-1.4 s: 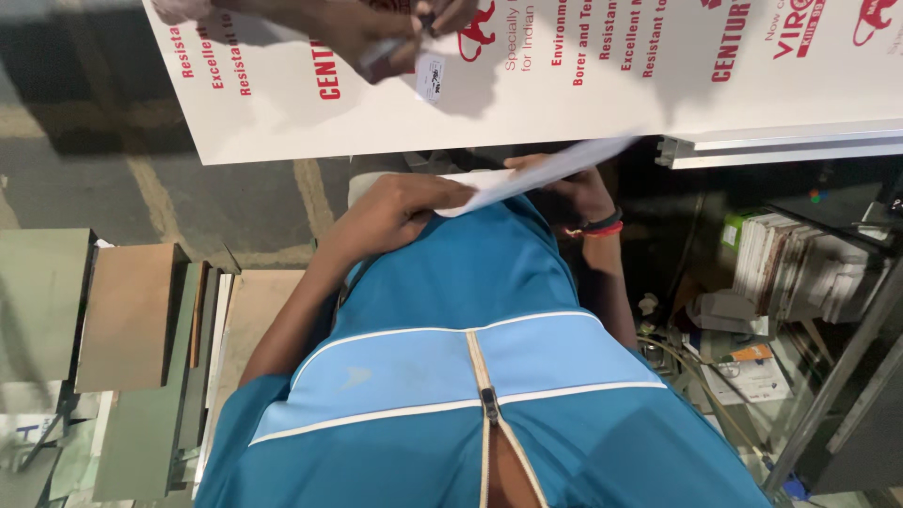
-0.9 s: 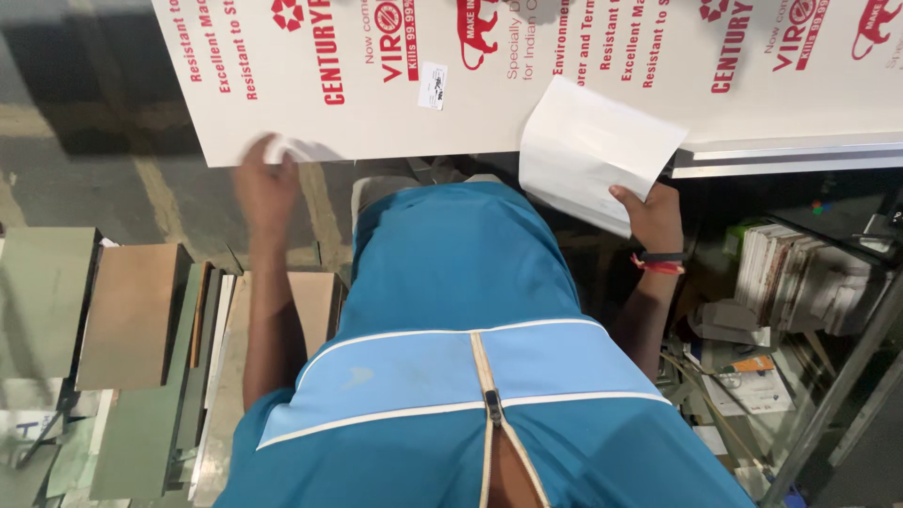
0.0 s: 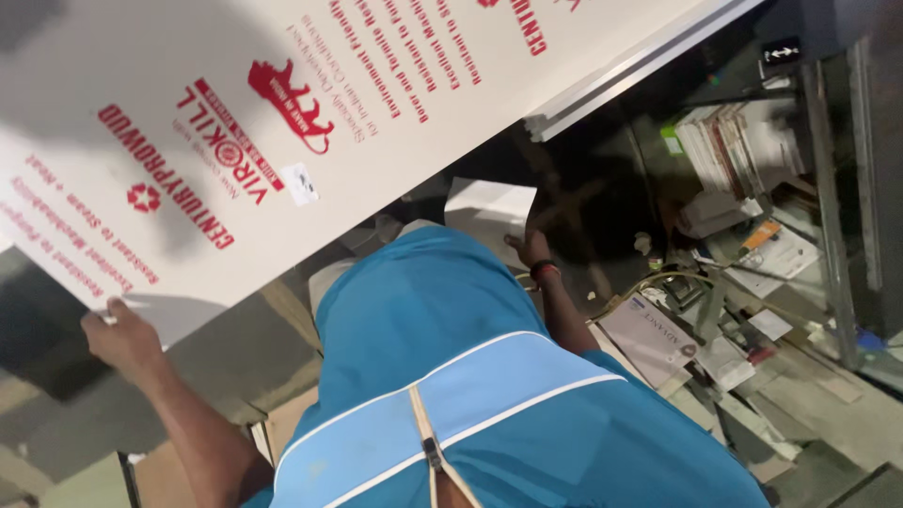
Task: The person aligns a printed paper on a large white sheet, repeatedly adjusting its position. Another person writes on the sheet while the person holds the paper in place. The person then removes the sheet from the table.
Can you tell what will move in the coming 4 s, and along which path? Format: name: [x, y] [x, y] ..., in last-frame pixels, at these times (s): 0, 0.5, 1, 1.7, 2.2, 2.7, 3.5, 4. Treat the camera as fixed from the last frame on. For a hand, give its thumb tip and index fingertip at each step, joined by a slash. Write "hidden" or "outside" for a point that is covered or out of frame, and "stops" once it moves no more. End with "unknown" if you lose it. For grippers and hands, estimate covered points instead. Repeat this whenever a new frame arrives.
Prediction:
white printed paper: [488, 214] [507, 223] [495, 206] [490, 179] [483, 209] [474, 215] [464, 265] [465, 310]
large white board with red print: [325, 106] [335, 52] outside [393, 72] [336, 119] [346, 63] outside outside
left hand: [113, 307]/[107, 311] [102, 297]/[100, 311] [107, 281]/[111, 307] [120, 276]/[119, 291] [135, 307]/[134, 322] [189, 237]/[190, 240] [315, 104]/[322, 71] [271, 60]/[279, 35]
right hand: [500, 233]/[514, 234] [509, 243]/[520, 240] [501, 225]/[510, 219] [491, 201]/[507, 199] [493, 227]/[502, 224] [481, 233]/[490, 226] [455, 277]/[474, 287] [457, 305]/[489, 310]

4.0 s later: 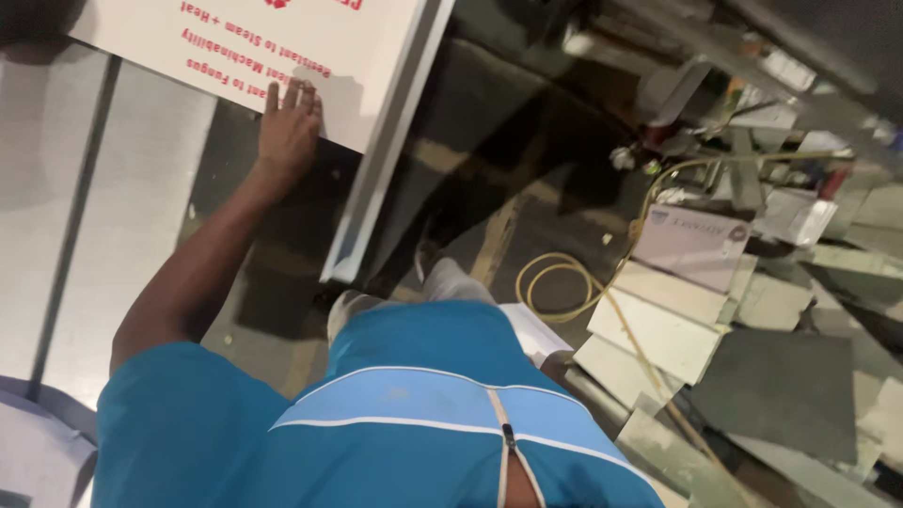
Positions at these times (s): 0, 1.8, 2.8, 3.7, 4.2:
white printed paper: [533, 332] [593, 273] [590, 114] [633, 125] [643, 128]
large white board with red print: [268, 49] hidden hidden outside outside
left hand: [311, 123]/[315, 98] outside [318, 193]/[302, 188] [360, 188]/[339, 166] [369, 184]/[345, 177]
right hand: [523, 328]/[559, 328] [583, 302]/[597, 305] [618, 143]/[644, 139] [646, 157]/[672, 163] [658, 160]/[680, 170]

